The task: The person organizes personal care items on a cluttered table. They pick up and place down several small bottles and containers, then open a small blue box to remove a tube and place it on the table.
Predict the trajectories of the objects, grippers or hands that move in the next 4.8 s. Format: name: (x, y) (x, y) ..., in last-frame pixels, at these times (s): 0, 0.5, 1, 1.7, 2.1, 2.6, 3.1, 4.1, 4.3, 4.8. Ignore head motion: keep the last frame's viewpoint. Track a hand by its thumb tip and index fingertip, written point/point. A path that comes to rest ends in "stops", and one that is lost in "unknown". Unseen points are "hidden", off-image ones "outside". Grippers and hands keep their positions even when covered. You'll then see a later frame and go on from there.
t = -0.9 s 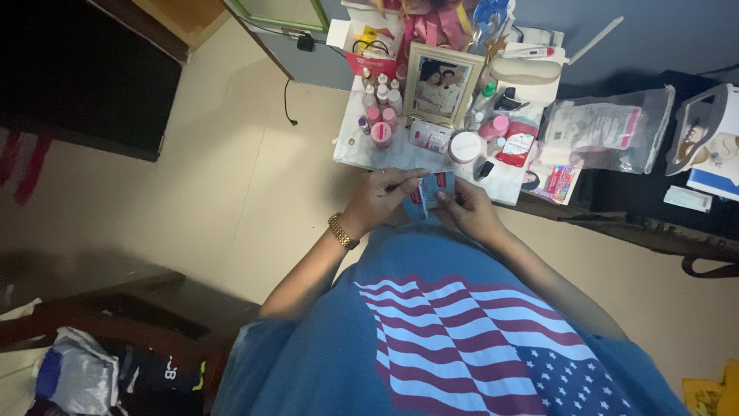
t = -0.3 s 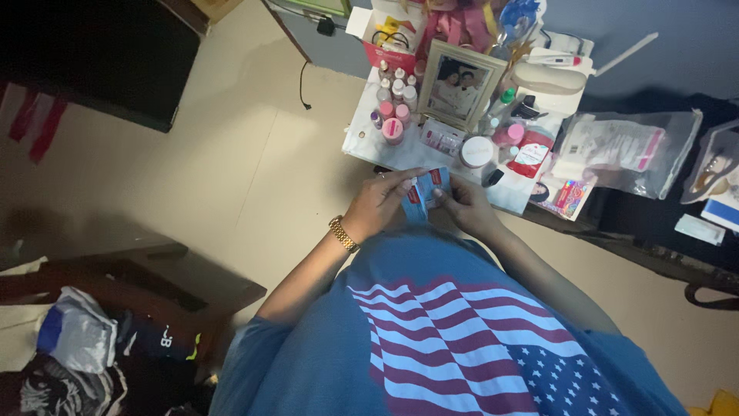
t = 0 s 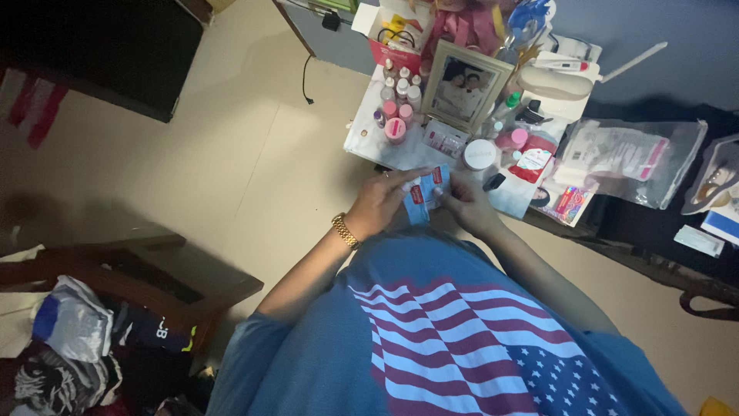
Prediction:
blue sheet of wrapped adhesive bandages: (424, 193) (395, 184) (389, 188) (386, 183) (389, 184) (392, 189) (391, 190) (384, 187) (384, 188) (373, 187)
single blue wrapped bandage strip: hidden (534, 134) (528, 126) (546, 123) (526, 134) (487, 153) (475, 161) (547, 114) (541, 107) (545, 113)
left hand: (408, 185)/(426, 168) (373, 171)/(385, 163) (366, 177)/(374, 165) (360, 170)/(368, 156) (364, 169)/(373, 158) (365, 169)/(377, 160) (363, 170)/(376, 161) (356, 170)/(370, 161) (355, 172)/(367, 162) (341, 176)/(353, 165)
right hand: (435, 193)/(429, 185) (537, 138)/(542, 129) (537, 130)/(541, 123) (566, 129)/(550, 136) (553, 135)/(541, 149) (514, 145)/(504, 154) (503, 149)/(499, 165) (560, 115)/(568, 117) (555, 113)/(557, 106) (543, 110)/(550, 103)

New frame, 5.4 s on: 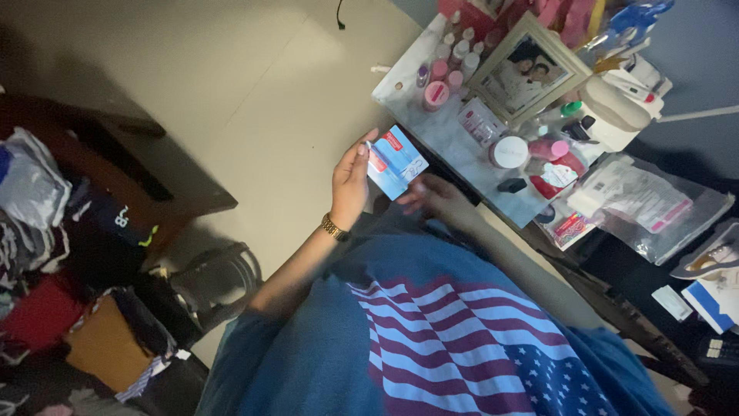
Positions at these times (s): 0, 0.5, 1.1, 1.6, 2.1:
blue sheet of wrapped adhesive bandages: (395, 162) (357, 170) (330, 181) (287, 183) (277, 149)
left hand: (362, 150)/(374, 135) (331, 164)/(333, 151) (307, 179)/(308, 167) (262, 181)/(255, 165) (264, 155)/(264, 143)
right hand: (417, 189)/(411, 185) (371, 189)/(367, 194) (442, 174)/(446, 168) (437, 181)/(441, 182) (288, 158)/(291, 155)

